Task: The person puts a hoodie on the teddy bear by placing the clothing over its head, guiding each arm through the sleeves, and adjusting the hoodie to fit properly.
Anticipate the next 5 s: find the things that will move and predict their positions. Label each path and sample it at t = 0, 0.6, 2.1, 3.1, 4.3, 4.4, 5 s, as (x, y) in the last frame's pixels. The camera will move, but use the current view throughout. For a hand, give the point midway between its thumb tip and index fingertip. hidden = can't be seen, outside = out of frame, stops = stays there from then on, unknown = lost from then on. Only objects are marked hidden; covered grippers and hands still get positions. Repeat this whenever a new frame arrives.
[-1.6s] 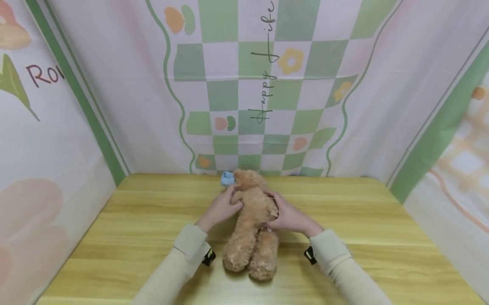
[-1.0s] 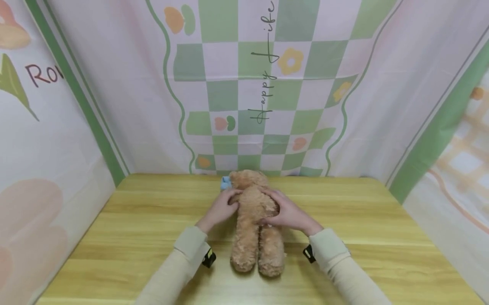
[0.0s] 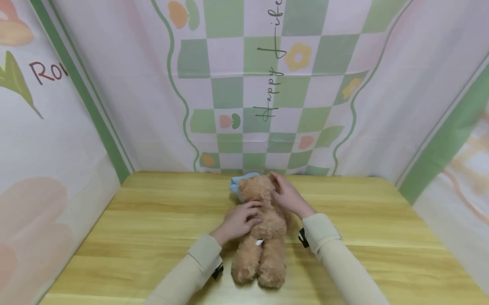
light blue toy hoodie: (239, 181) (239, 181) (259, 182) (263, 187) (261, 190) stops
left hand: (272, 220) (269, 203) (264, 198) (271, 211) (270, 204) stops
right hand: (281, 181) (278, 193) stops

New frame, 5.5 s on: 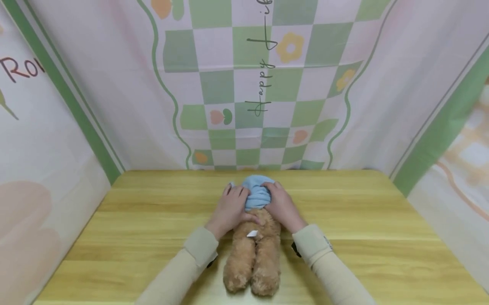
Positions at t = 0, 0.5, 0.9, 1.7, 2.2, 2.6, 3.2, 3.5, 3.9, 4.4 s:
light blue toy hoodie: (257, 192) (259, 193) (259, 193) (258, 197) (260, 198) (260, 201) (265, 203) stops
left hand: (266, 209) (264, 208) (261, 203) (262, 197) (262, 199) (259, 201) (267, 206) (266, 209) (272, 209) (269, 212)
right hand: (274, 193) (277, 194) (279, 194) (276, 199) (279, 199) (280, 199) (269, 191) (264, 191) (272, 187) (273, 185)

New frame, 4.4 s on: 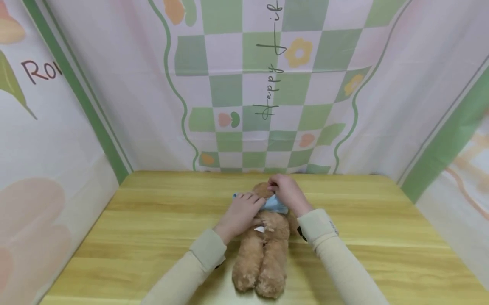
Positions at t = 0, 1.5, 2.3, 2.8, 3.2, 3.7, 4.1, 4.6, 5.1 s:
brown teddy bear: (267, 233) (258, 238) (258, 239) (260, 241) (261, 240) (264, 239) (264, 239) (270, 238) (269, 233)
light blue toy hoodie: (271, 204) (261, 200) (262, 208) (268, 211) (272, 210) (269, 209) (271, 210) (274, 209) (275, 205)
left hand: (275, 215) (266, 185) (270, 192) (274, 203) (275, 200) (270, 203) (274, 202) (272, 203) (272, 198)
right hand: (279, 188) (281, 202) (279, 197) (278, 201) (284, 198) (285, 195) (276, 196) (286, 193) (294, 194)

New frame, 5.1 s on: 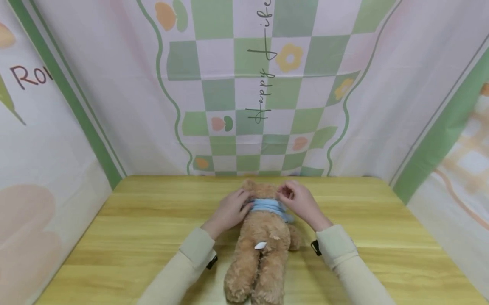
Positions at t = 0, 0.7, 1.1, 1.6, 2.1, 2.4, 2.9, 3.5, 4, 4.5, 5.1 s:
brown teddy bear: (263, 236) (259, 228) (259, 226) (258, 226) (258, 227) (258, 224) (257, 221) (253, 220) stops
light blue toy hoodie: (268, 208) (262, 196) (261, 196) (259, 200) (258, 205) (256, 202) (255, 197) stops
left hand: (265, 201) (266, 214) (266, 212) (265, 216) (265, 221) (262, 218) (258, 211) (264, 210) (262, 208) (260, 205) (261, 204)
right hand: (287, 196) (287, 207) (284, 204) (281, 215) (285, 222) (284, 218) (282, 210) (281, 208) (276, 210) (279, 215) (282, 216)

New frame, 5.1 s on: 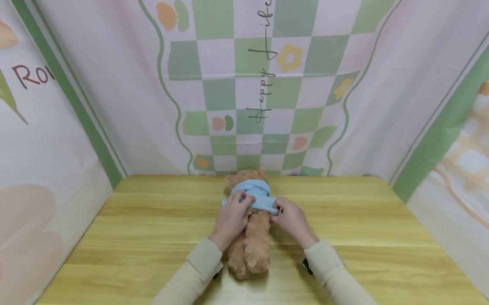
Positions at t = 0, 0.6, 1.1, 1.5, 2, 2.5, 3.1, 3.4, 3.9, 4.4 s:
right hand: (283, 215) (284, 217) (281, 209) (279, 209) (275, 207) (278, 202) (269, 207) (265, 206) stops

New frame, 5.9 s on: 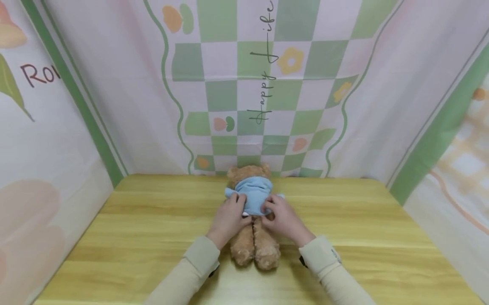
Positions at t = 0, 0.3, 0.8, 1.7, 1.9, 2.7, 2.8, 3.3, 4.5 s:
left hand: (258, 208) (259, 206) (264, 203) (256, 207) (257, 204) (251, 213) (251, 213) (254, 206) (267, 195)
right hand: (272, 215) (275, 214) (281, 210) (286, 208) (285, 208) (283, 215) (283, 210) (284, 202) (284, 193)

